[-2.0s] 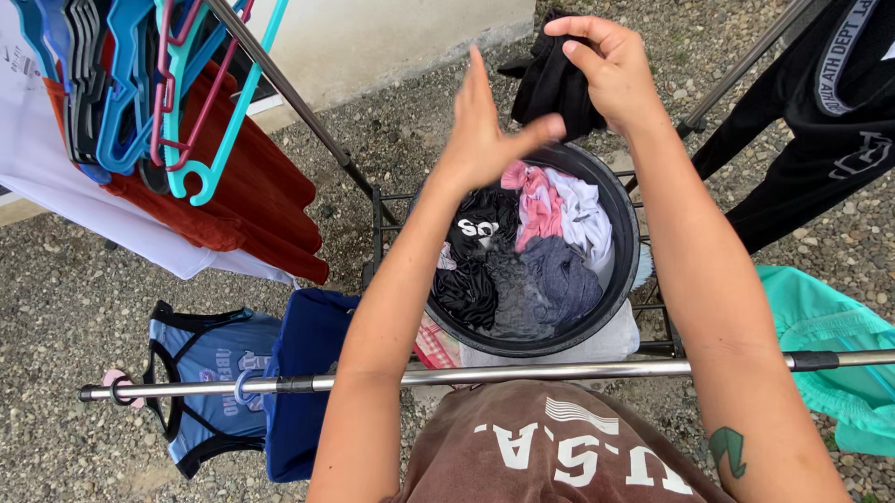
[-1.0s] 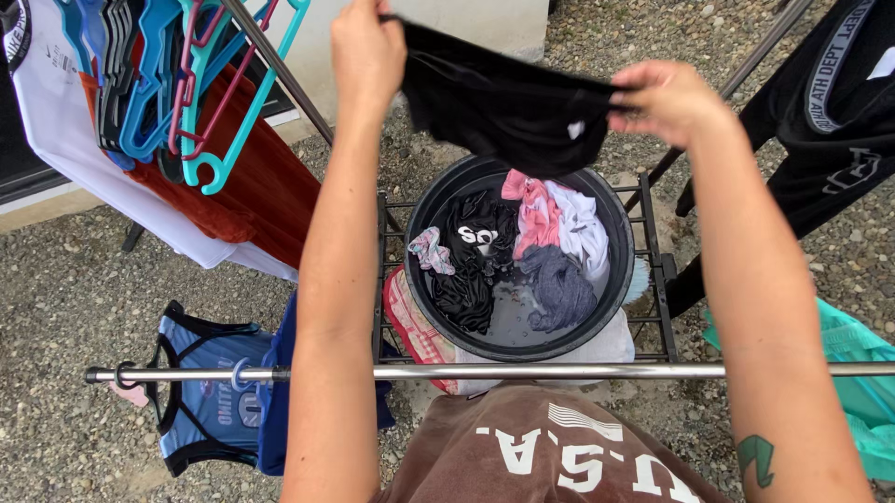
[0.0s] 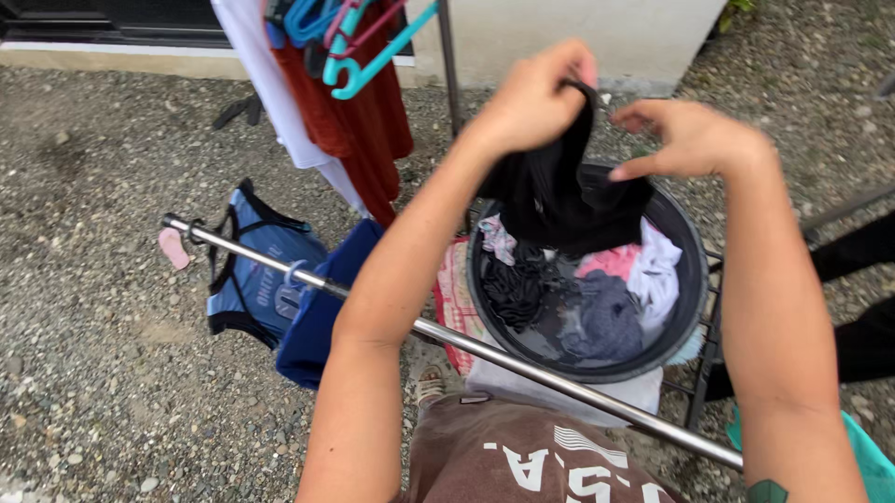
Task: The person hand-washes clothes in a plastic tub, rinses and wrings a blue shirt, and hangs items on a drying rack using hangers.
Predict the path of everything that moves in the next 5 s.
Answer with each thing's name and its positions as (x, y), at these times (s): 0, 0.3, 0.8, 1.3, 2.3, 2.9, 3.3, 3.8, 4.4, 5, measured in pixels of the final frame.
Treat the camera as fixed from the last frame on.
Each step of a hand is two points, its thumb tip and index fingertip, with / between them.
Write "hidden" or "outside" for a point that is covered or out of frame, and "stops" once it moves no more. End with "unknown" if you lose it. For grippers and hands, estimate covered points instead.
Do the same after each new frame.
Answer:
black garment: (559, 189) (500, 189) (425, 174) (246, 168) (283, 153) (282, 172) (284, 171) (297, 144) (304, 153) (309, 161)
left hand: (568, 92)/(583, 77) (505, 143)/(511, 100) (354, 127)/(362, 109) (275, 70)/(265, 72) (282, 85)/(274, 91) (284, 101)/(275, 105) (280, 90)/(274, 96) (294, 68)/(286, 72) (303, 67)/(295, 70) (310, 87)/(302, 85)
right hand: (622, 168)/(621, 118) (552, 116)/(537, 91) (489, 129)/(492, 108) (284, 36)/outside outside outside (268, 15)/outside (315, 30)/outside (326, 15)/(339, 12) outside

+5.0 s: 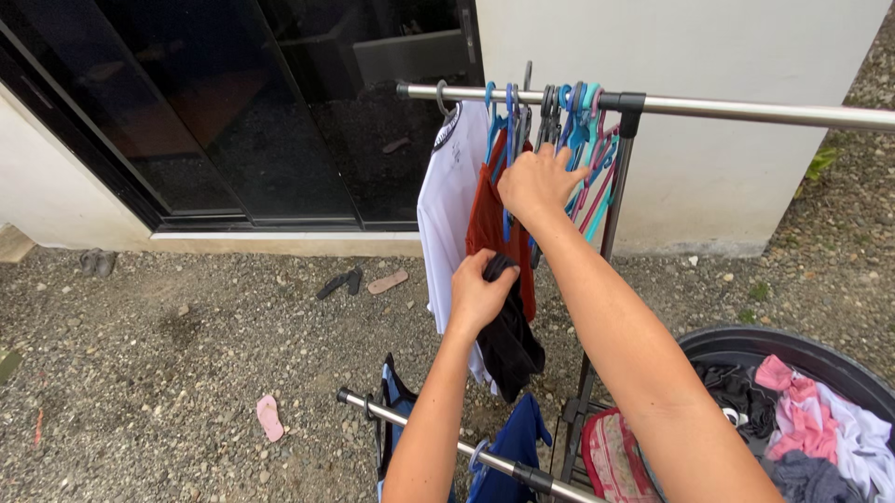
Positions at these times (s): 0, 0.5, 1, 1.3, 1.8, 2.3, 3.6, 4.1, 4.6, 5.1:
black garment: (509, 335) (492, 365) (516, 394) (561, 405) (785, 412) (831, 396) (819, 382) (859, 376) outside outside
gray plastic hanger: (522, 140) (511, 172) (575, 249) (613, 295) (870, 265) (793, 281) (838, 326) (878, 330) outside outside
left hand: (514, 268)/(500, 265) (484, 291)/(467, 285) (528, 310)/(540, 332) (591, 334)/(589, 346) (822, 333)/(823, 338) (752, 354)/(752, 351) (731, 308)/(765, 288) (742, 261)/(731, 255) (789, 275)/(768, 262) (873, 265)/(839, 242)
right hand: (516, 180)/(527, 180) (504, 214)/(518, 209) (542, 332)/(552, 334) (616, 394)/(624, 349) (753, 371)/(753, 348) outside/(890, 355) outside outside outside outside

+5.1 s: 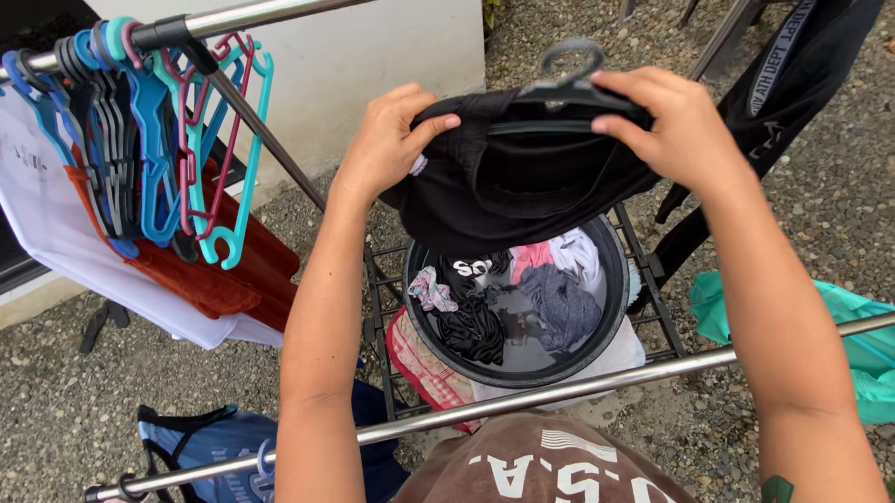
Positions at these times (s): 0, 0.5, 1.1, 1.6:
black garment: (520, 175) (585, 158) (659, 122) (714, 59)
gray plastic hanger: (559, 101) (619, 63) (669, 21) (721, 11)
left hand: (455, 120)/(433, 109) (503, 99)/(504, 50) (584, 26)/outside (595, 132)/(590, 104)
right hand: (604, 113)/(608, 81) (673, 79)/(675, 48) (790, 69)/(790, 81) (775, 54)/(777, 56)

